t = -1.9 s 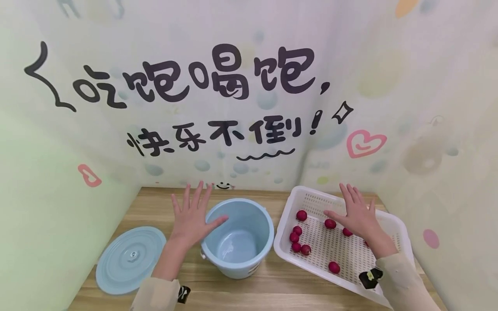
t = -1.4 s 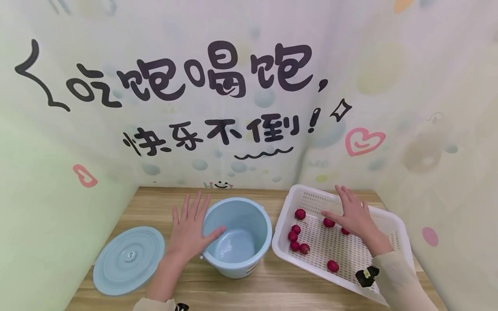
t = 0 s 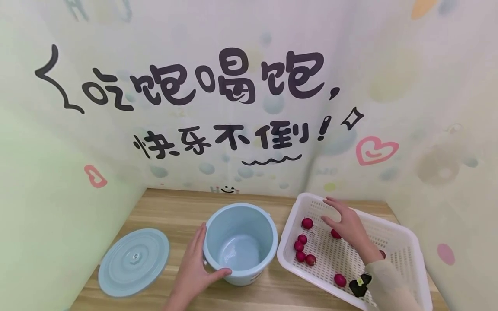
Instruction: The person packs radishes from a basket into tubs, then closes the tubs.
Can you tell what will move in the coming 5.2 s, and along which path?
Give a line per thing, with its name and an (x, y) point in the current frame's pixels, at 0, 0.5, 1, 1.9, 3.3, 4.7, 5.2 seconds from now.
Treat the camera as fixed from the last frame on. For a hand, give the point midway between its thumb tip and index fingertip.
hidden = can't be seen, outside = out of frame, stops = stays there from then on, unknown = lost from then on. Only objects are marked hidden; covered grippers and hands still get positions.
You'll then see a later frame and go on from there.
right hand: (322, 209) (317, 211) (314, 216) (307, 222) (305, 223) (311, 216) (304, 216)

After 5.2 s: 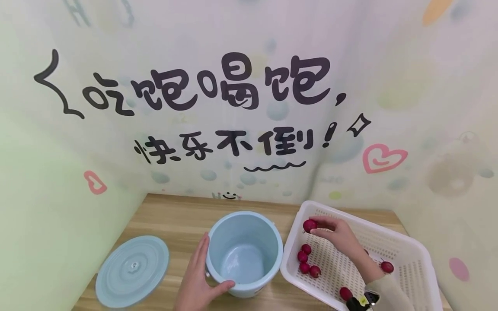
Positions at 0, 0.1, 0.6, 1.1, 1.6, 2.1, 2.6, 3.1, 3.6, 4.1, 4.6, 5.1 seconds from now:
red radish: (310, 225) (309, 225) (299, 226) (286, 232) (277, 234) (275, 237) (269, 245) (245, 279) stops
right hand: (309, 225) (308, 225) (299, 226) (287, 231) (279, 234) (277, 236) (275, 237) (278, 235) (282, 234) (286, 232) (291, 231) (297, 227)

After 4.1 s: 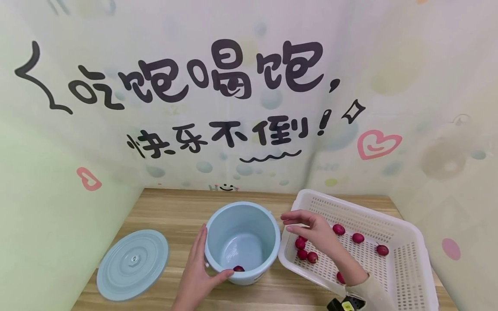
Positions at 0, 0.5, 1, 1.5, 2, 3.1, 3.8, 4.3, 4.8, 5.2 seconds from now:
right hand: (283, 222) (288, 220) (293, 217) (311, 210) (325, 207) (334, 226) (333, 228) stops

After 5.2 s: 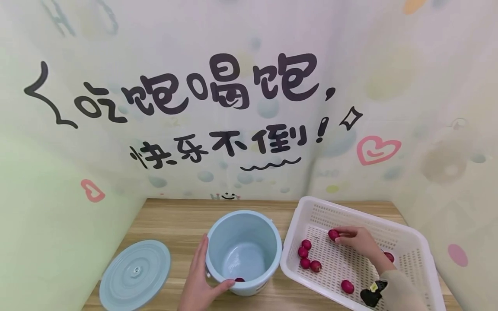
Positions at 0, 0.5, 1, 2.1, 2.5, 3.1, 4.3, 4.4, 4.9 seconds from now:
red radish: (334, 234) (332, 231) (327, 229) (311, 228) (306, 229) (296, 232) (274, 240) (273, 241) (263, 268)
right hand: (332, 235) (331, 231) (326, 229) (312, 227) (307, 229) (297, 231) (274, 238) (273, 238) (278, 236)

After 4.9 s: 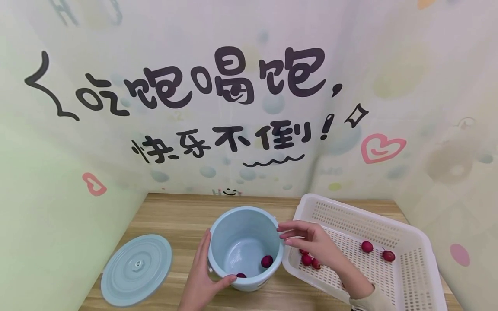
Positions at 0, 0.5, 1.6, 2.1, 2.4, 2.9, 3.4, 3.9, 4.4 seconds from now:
right hand: (281, 233) (300, 235) (324, 246) (332, 250) (335, 252) (341, 256) (343, 258) (339, 269) (335, 282)

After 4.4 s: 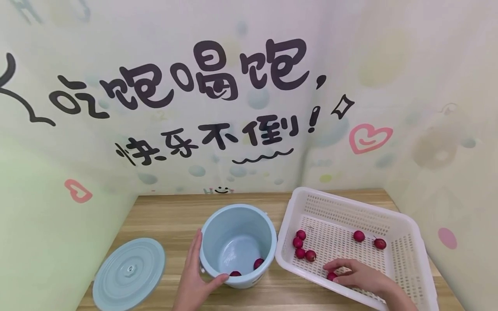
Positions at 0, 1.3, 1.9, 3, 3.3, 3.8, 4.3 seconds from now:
red radish: (332, 276) (331, 271) (331, 268) (322, 255) (315, 252) (304, 247) (292, 242)
right hand: (328, 274) (329, 270) (329, 267) (319, 254) (313, 251) (301, 246) (288, 241)

